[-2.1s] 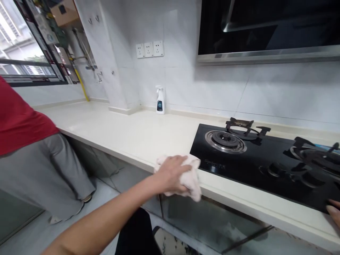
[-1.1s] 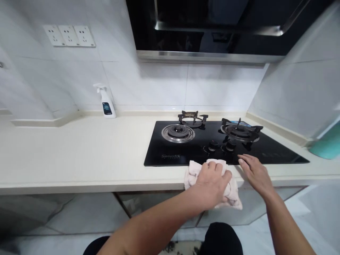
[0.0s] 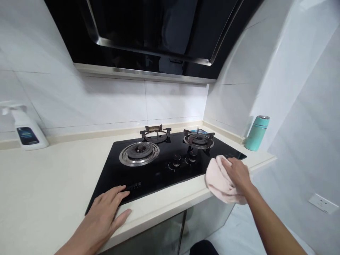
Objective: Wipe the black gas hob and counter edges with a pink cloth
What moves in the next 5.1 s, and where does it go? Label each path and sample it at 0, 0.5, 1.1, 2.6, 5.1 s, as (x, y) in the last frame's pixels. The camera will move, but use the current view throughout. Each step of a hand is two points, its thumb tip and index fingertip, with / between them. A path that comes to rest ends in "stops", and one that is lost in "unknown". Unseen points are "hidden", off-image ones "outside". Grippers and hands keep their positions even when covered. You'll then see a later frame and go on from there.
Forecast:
pink cloth: (223, 181) (220, 156) (207, 158) (147, 170) (184, 155)
right hand: (222, 159)/(225, 167) (219, 143)/(223, 144) (202, 152)/(200, 151) (146, 177)/(142, 169) (194, 165)/(186, 160)

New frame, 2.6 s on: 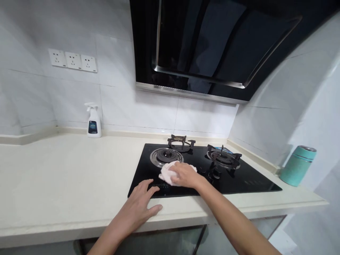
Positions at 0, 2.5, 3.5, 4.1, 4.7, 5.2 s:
pink cloth: (173, 173) (208, 168) (214, 164) (204, 161) (177, 171) (216, 185)
right hand: (173, 178)/(169, 170) (218, 180)/(209, 174) (209, 162)/(206, 158) (203, 163)/(200, 158) (177, 180)/(174, 171) (219, 192)/(213, 184)

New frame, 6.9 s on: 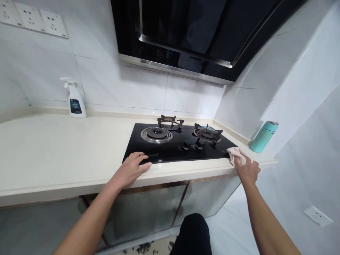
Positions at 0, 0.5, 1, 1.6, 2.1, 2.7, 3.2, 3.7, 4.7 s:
pink cloth: (237, 157) (162, 180) (178, 165) (175, 164) (158, 162) (167, 151) (116, 153) (178, 169) (64, 189)
left hand: (149, 163)/(148, 158) (149, 163)/(148, 159) (147, 161)/(148, 160) (149, 163)/(148, 159) (152, 160)/(153, 151) (178, 154)/(173, 145) (125, 154)/(122, 148) (188, 171)/(188, 163) (79, 196)/(76, 183)
right hand: (236, 157)/(240, 156) (162, 197)/(161, 187) (191, 152)/(187, 150) (177, 160)/(183, 153) (168, 152)/(166, 149) (192, 155)/(190, 156) stops

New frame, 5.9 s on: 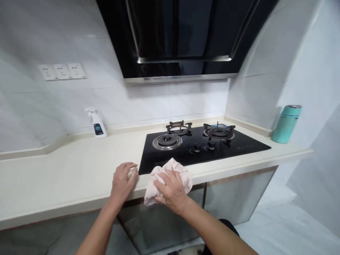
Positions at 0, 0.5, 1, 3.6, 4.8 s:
pink cloth: (168, 180) (234, 166) (257, 151) (237, 169) hidden
left hand: (135, 170)/(136, 168) (142, 172)/(139, 171) (142, 172)/(140, 170) (142, 172)/(141, 170) (146, 173)/(142, 171)
right hand: (153, 198)/(153, 182) (228, 168)/(227, 159) (244, 139)/(251, 142) (234, 168)/(250, 168) unknown

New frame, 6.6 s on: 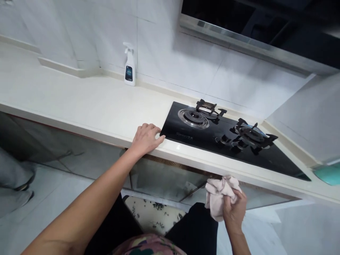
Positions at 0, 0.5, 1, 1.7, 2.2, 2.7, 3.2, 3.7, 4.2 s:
pink cloth: (221, 194) (234, 189) (173, 191) (248, 166) (180, 145) (173, 141) (164, 137) (172, 139) (160, 150)
left hand: (163, 136)/(160, 133) (163, 135)/(160, 133) (162, 135)/(160, 133) (162, 135)/(160, 133) (161, 136)/(159, 133) (161, 136)/(160, 133) (156, 129)/(156, 121) (194, 146)/(188, 134) (173, 153)/(171, 146)
right hand: (228, 194)/(231, 191) (235, 184)/(245, 188) (180, 186)/(182, 180) (251, 154)/(252, 153) (183, 134)/(182, 131) unknown

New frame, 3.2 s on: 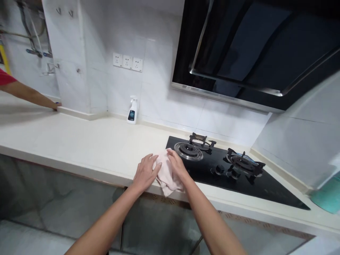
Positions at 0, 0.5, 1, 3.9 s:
pink cloth: (166, 172) (173, 173) (163, 187) (112, 174)
left hand: (159, 164)/(158, 157) (194, 180)/(188, 167) (175, 189)/(173, 181) (121, 170)/(123, 159)
right hand: (171, 156)/(167, 152) (210, 181)/(208, 177) (214, 181)/(212, 177) unknown

